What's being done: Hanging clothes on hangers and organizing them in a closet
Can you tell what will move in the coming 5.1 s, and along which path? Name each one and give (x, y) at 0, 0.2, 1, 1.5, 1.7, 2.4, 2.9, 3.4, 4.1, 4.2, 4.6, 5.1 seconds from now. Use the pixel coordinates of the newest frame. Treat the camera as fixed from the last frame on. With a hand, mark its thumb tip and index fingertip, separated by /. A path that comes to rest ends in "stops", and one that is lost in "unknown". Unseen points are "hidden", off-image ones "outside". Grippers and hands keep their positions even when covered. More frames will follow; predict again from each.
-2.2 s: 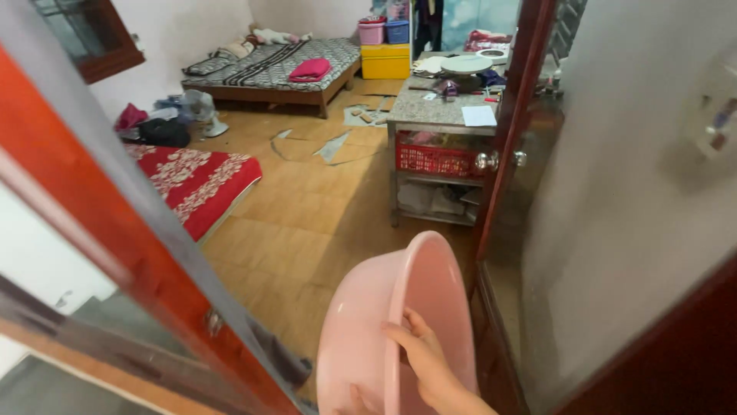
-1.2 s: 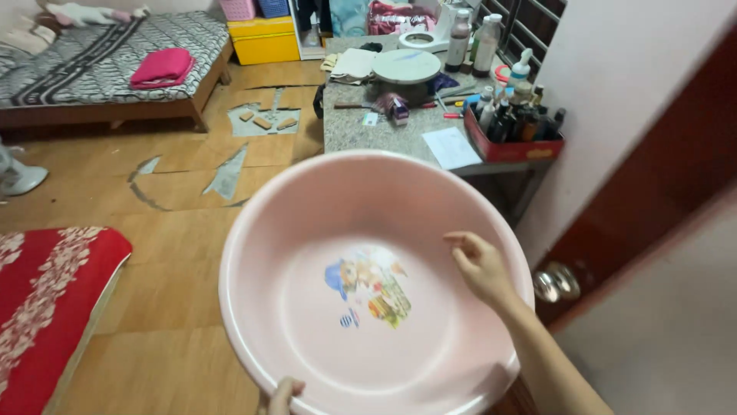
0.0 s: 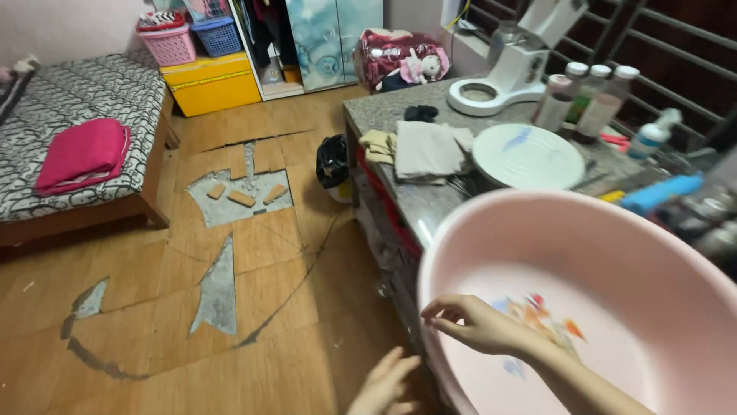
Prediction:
left hand: (417, 360)/(399, 349) (307, 290)/(305, 282) (228, 122)/(228, 132) (218, 87)/(219, 85) (199, 68)/(206, 68) (207, 5)/(209, 5) (183, 5)/(186, 7) outside outside outside (142, 6)/(145, 15) (134, 14)/(135, 18)
right hand: (430, 321)/(423, 323) (349, 241)/(343, 244) (256, 110)/(253, 110) (249, 55)/(248, 56) (238, 45)/(235, 47) (265, 13)/(266, 17) outside outside outside outside outside outside

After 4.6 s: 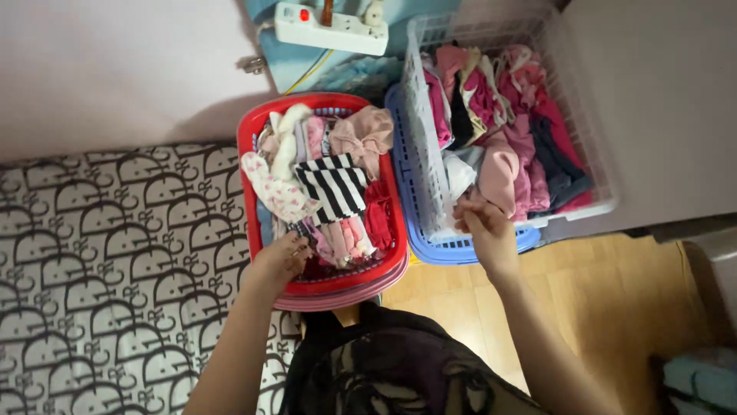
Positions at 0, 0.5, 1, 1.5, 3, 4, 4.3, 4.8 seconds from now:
lavender and black underwear bundle: hidden hidden hidden hidden hidden (303, 135) (297, 138) (259, 131)
white floral garment: (274, 191) (274, 191) (274, 191) (278, 189) (337, 232) stops
left hand: (296, 237)/(294, 237) (252, 225)/(248, 218) (270, 233)/(270, 223) (292, 213)/(282, 199) (304, 161)/(308, 159) (310, 148)/(301, 155) (296, 150)/(291, 154) (238, 138)/(233, 141)
right hand: (468, 213)/(459, 205) (446, 226)/(445, 215) (415, 229)/(413, 220) (427, 236)/(424, 227) (423, 170)/(441, 132) (429, 175)/(445, 147) stops

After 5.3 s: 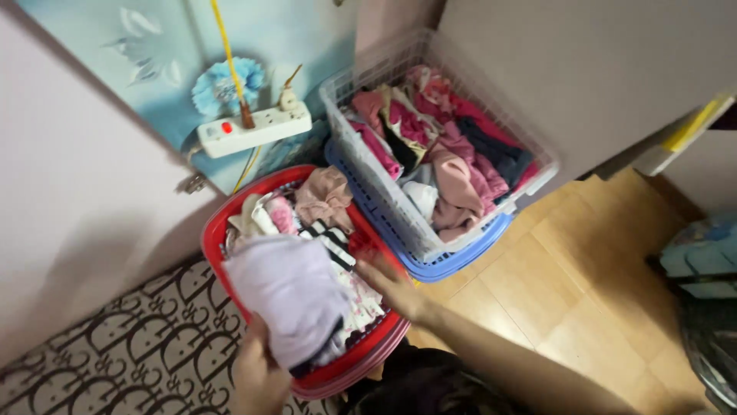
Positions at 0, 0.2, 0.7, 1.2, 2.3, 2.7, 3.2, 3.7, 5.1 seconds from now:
lavender and black underwear bundle: (290, 297) (361, 314) (449, 311) (611, 321) outside outside outside outside outside
left hand: (286, 329)/(274, 307) (332, 329)/(338, 320) (441, 297)/(471, 291) (635, 271)/(687, 288) outside outside outside outside outside
right hand: (361, 265)/(349, 258) (405, 268)/(354, 287) (465, 341)/(469, 327) (720, 318)/(697, 321) outside outside outside outside unknown

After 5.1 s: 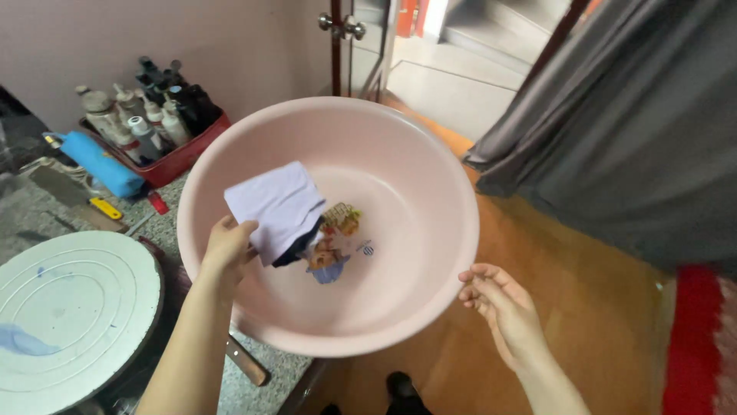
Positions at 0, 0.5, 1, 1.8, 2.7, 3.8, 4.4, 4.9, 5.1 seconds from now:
lavender and black underwear bundle: (279, 211) (289, 234) (289, 234) hidden hidden hidden hidden hidden hidden
left hand: (255, 224)/(252, 214) (240, 316)/(231, 311) outside unknown
right hand: (479, 280)/(472, 272) (372, 216)/(363, 216) outside outside unknown

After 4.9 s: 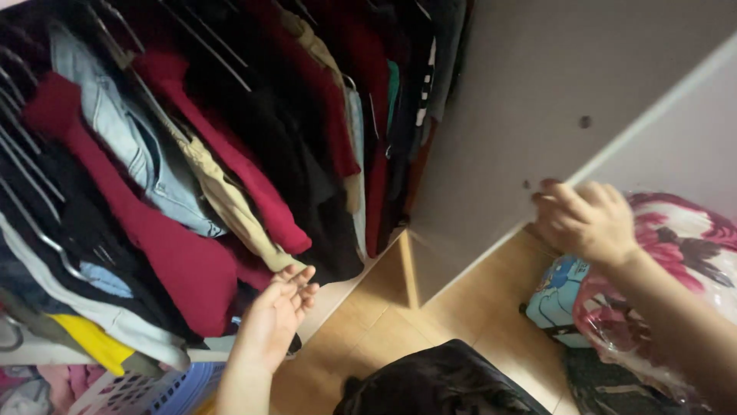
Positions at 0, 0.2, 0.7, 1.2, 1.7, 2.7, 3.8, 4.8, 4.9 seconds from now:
blue patterned wardrobe door: (541, 127) (556, 125) (594, 54) stops
black shorts on hanger: (294, 173) (294, 173) (301, 169) (243, 185) (236, 196) (319, 83) stops
light blue garment on hanger: (357, 161) (357, 161) (357, 161) (357, 161) (357, 161) (357, 161) (349, 161) (342, 164) (337, 170)
dark red garment on hanger: (366, 81) (366, 81) (366, 81) (366, 81) (366, 81) (366, 81) (366, 81) (357, 123) (339, 140)
teal garment on hanger: (393, 90) (393, 90) (393, 90) (393, 90) (393, 90) (393, 90) (393, 90) (393, 90) (377, 95)
left hand: (292, 284)/(293, 271) (306, 250)/(313, 232) (325, 155)/(254, 147) (203, 205)/(196, 190) (199, 218)/(196, 193) (332, 106)/(355, 70) (331, 105)/(341, 96) (352, 76)/(367, 49) (336, 76)/(343, 65)
right hand: (539, 204)/(536, 200) (614, 192)/(598, 186) (638, 166)/(682, 125) (478, 215)/(476, 192) (459, 252)/(448, 237) (441, 254)/(424, 236) (404, 95)/(386, 66) (382, 134)/(362, 114) (387, 132)/(367, 110)

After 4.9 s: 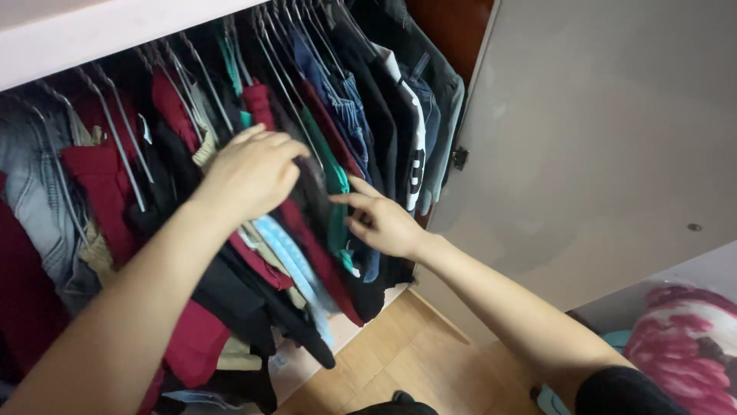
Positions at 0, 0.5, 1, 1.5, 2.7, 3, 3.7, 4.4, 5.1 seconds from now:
light blue garment on hanger: (290, 259) (263, 286) (266, 272) (285, 296) stops
dark red garment on hanger: (299, 225) (270, 251) (265, 220) (259, 182) (253, 156) (256, 157) (237, 130) (276, 177) (276, 177)
teal garment on hanger: (334, 190) (339, 215) (286, 252) (292, 257) (290, 257) (291, 257) (289, 256) (320, 209) (320, 209)
navy blue garment on hanger: (336, 115) (336, 115) (336, 115) (311, 178) (305, 183) (309, 185) (308, 193) (331, 175) (331, 175)
left hand: (292, 165)/(305, 152) (277, 174)/(294, 115) (272, 163)/(274, 165) (312, 155)/(289, 147) (290, 153)/(290, 120) (325, 134)/(290, 133) (324, 159)/(296, 123) outside (117, 370)/(65, 329)
right hand: (349, 225)/(328, 200) (358, 212)/(340, 202) (359, 195)/(337, 176) (357, 231)/(338, 210) (372, 210)/(360, 183) (370, 198)/(352, 173) (371, 199)/(357, 171) (192, 348)/(177, 374) outside

